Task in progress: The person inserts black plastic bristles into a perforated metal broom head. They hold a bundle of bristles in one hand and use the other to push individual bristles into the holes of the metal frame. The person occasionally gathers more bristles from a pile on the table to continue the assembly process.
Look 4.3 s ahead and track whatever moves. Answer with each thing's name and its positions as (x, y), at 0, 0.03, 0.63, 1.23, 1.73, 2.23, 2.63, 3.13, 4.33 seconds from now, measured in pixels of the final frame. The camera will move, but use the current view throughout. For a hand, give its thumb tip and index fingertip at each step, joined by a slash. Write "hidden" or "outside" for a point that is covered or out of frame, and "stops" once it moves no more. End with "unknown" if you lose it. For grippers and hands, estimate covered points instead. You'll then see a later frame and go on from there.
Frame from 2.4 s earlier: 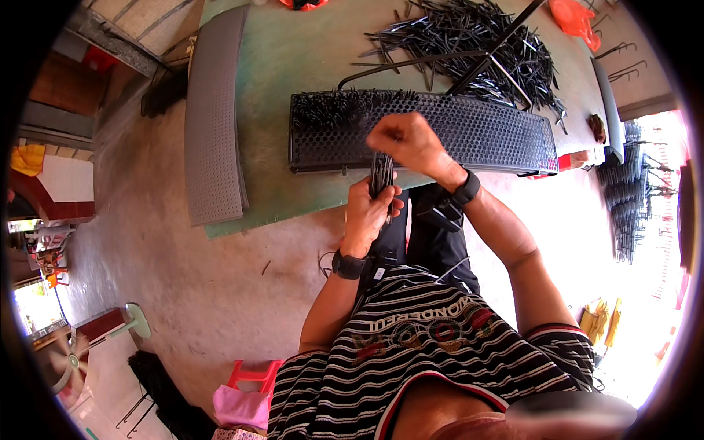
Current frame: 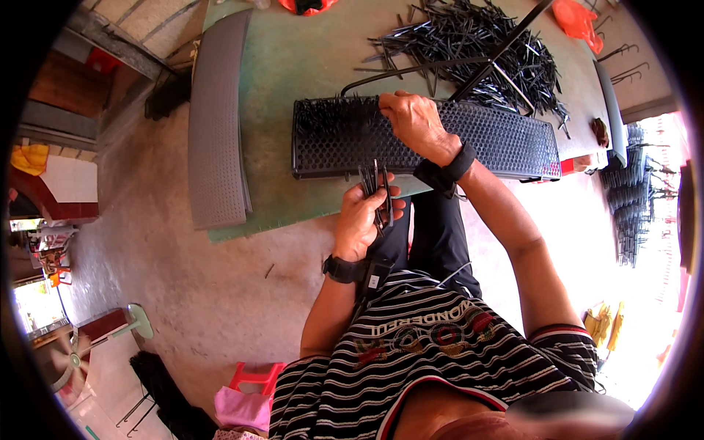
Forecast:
small bundle of black plastic bristles: (378, 194) (378, 193) (384, 193) (377, 191) (394, 229) (396, 160) (398, 166) (388, 165) (392, 167)
single black plastic bristle: hidden hidden (391, 142) (384, 107) hidden hidden hidden hidden hidden
left hand: (384, 189)/(390, 178) (385, 189)/(391, 178) (392, 190)/(397, 179) (387, 187)/(391, 182) (407, 206)/(413, 212) (399, 164)/(405, 162) (399, 167)/(408, 166) (392, 168)/(396, 164) (395, 167)/(398, 164)
right hand: (387, 109)/(387, 102) (386, 111)/(386, 104) (401, 118)/(400, 119) (393, 105)/(396, 102) (417, 207)/(405, 191) (397, 192)/(400, 197) (408, 143)/(403, 146) (407, 145)/(400, 142) (407, 148)/(397, 140)

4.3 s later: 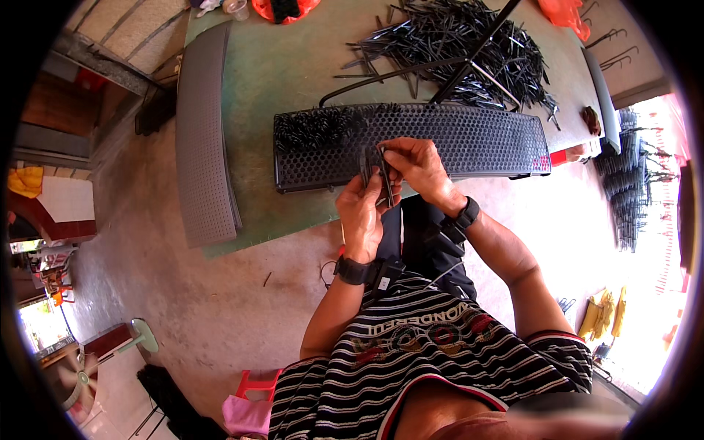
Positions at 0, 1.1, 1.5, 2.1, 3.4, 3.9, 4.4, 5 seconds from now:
small bundle of black plastic bristles: (375, 175) (372, 187) (373, 183) (366, 184) (363, 194) (367, 183) (361, 181) (377, 191)
single black plastic bristle: hidden (386, 171) (381, 172) (393, 97) hidden hidden hidden hidden
single black plastic bristle: hidden hidden hidden hidden hidden (383, 176) (393, 107) hidden
left hand: (378, 176)/(382, 171) (387, 188)/(392, 187) (387, 188)/(393, 187) (375, 192)/(383, 189) (365, 193)/(370, 187) (373, 185)/(378, 182) (364, 190)/(370, 186) (377, 187)/(385, 184)
right hand: (389, 155)/(379, 147) (392, 160)/(390, 163) (390, 160)/(388, 165) (396, 97)/(402, 87) (376, 109)/(378, 104) (384, 150)/(384, 152) (398, 98)/(404, 93) (373, 188)/(376, 184)

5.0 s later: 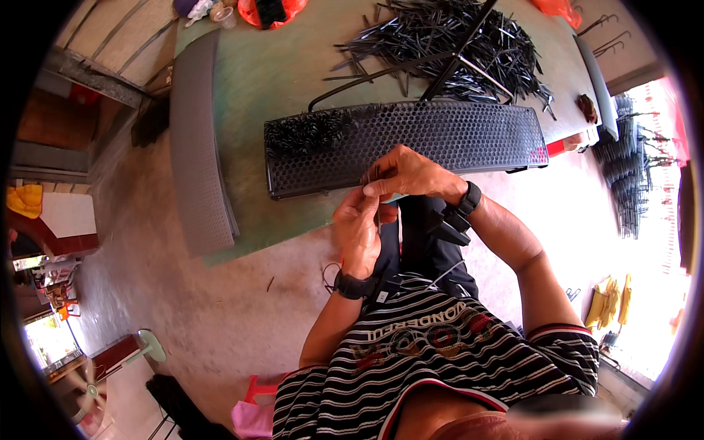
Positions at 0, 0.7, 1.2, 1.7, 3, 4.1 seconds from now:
small bundle of black plastic bristles: (371, 192) (379, 190) (372, 186) (372, 181) (367, 176) (257, 244)
single black plastic bristle: hidden hidden (402, 176) (409, 97) hidden hidden
left hand: (370, 189)/(378, 186) (389, 190)/(395, 191) (377, 190)/(382, 191) (377, 188)/(385, 187) (374, 182)/(380, 175) (266, 247)/(270, 237)
right hand: (367, 190)/(370, 186) (384, 176)/(386, 179) (399, 164)/(396, 155) (411, 91)/(424, 79) (402, 94)/(409, 88) (267, 80)/(271, 49)

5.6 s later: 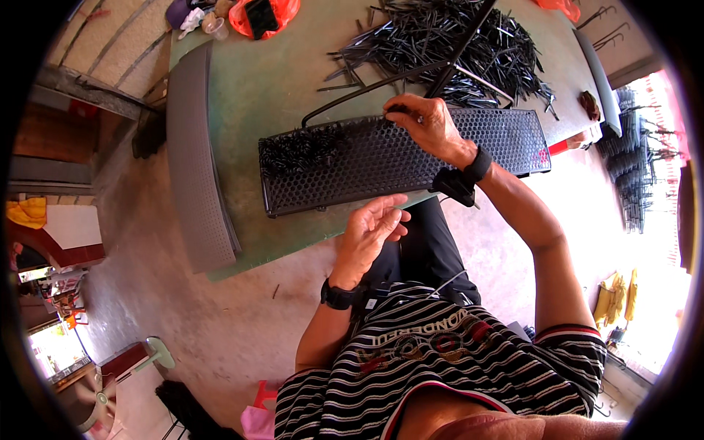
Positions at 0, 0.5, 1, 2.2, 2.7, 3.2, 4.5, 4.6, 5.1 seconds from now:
thick bundle of black plastic bristles: hidden hidden hidden hidden hidden hidden (532, 65) (531, 58) (520, 17)
left hand: (399, 212)/(405, 200) (392, 209)/(398, 197) (401, 203)/(401, 190) (386, 192)/(381, 178) (389, 191)/(381, 178) (390, 194)/(382, 180) (362, 6)/(366, 6) (379, 15)/(382, 17) (417, 30)/(413, 29)
right hand: (393, 117)/(390, 108) (385, 121)/(378, 108) (515, 106)/(516, 88) (510, 94)/(526, 73) (517, 99)/(525, 69) (517, 93)/(524, 76) (535, 82)/(535, 74) (540, 76)/(538, 68) (525, 37)/(529, 31)

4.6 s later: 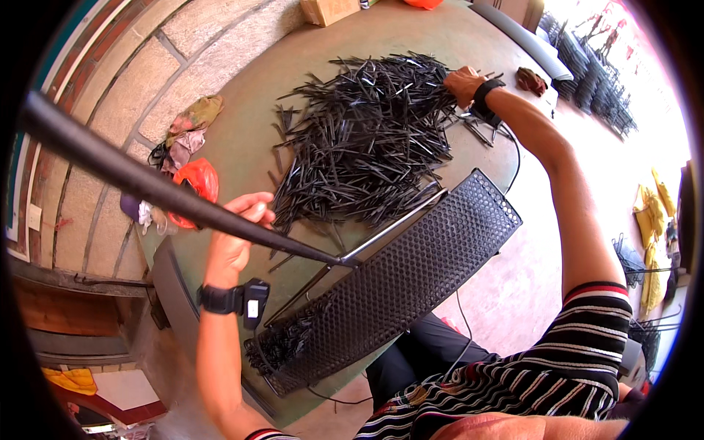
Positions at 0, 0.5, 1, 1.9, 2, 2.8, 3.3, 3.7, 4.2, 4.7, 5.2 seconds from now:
thick bundle of black plastic bristles: (449, 88) (407, 64) (314, 135) (297, 141) (286, 157) (294, 191) (291, 206) (293, 173) (289, 180) (211, 255) (251, 391)
left hand: (263, 203)/(269, 196) (306, 190)/(310, 175) (335, 142)/(340, 160) (317, 137)/(313, 139) (307, 152)/(306, 154) (312, 200)/(299, 192) (305, 206)/(303, 196) (295, 158)/(303, 155) (297, 165)/(299, 166) (213, 240)/(218, 232) (258, 383)/(250, 380)
right hand: (468, 101)/(461, 94) (424, 86)/(425, 70) (346, 164)/(355, 154) (309, 185)/(305, 157) (302, 202)/(300, 174) (271, 173)/(273, 180) (296, 89)/(299, 105) (290, 113)/(314, 134) (282, 129)/(286, 124) (575, 274)/(550, 265) outside/(272, 418)

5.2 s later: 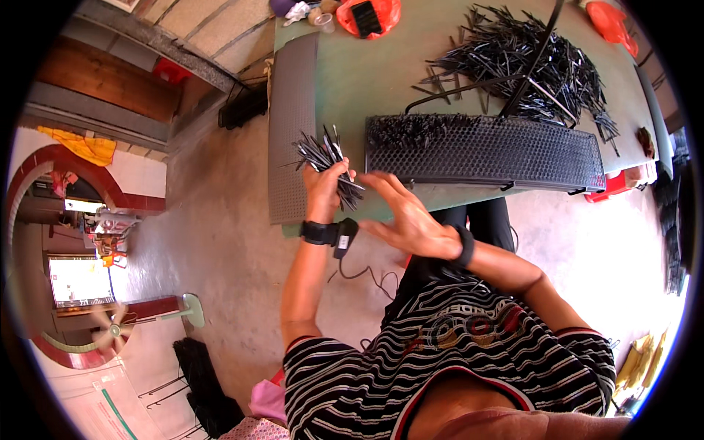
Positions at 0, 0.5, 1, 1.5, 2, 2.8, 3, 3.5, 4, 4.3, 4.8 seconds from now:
thick bundle of black plastic bristles: (331, 167) (336, 158) (342, 164) (336, 168) (326, 171) (329, 174) (329, 174) (338, 190) (329, 191) (339, 196) (377, 189)
left hand: (346, 162)/(340, 155) (348, 165)/(342, 159) (343, 168)/(339, 153) (330, 173)/(325, 157) (352, 168)/(336, 162) (356, 171)/(340, 162) (348, 174)/(330, 164) (362, 187)/(337, 180) (337, 185)/(337, 178) (344, 185)/(340, 174) (410, 189)/(396, 176)
right hand: (369, 227)/(364, 178) (319, 183)/(346, 130) (326, 174)/(339, 154) (321, 166)/(327, 147) (324, 159)/(315, 149) (316, 166)/(309, 157) (323, 131)/(324, 138) (329, 159)/(333, 170) (344, 191)/(338, 170) (363, 201)/(358, 178) (417, 170)/(393, 172)

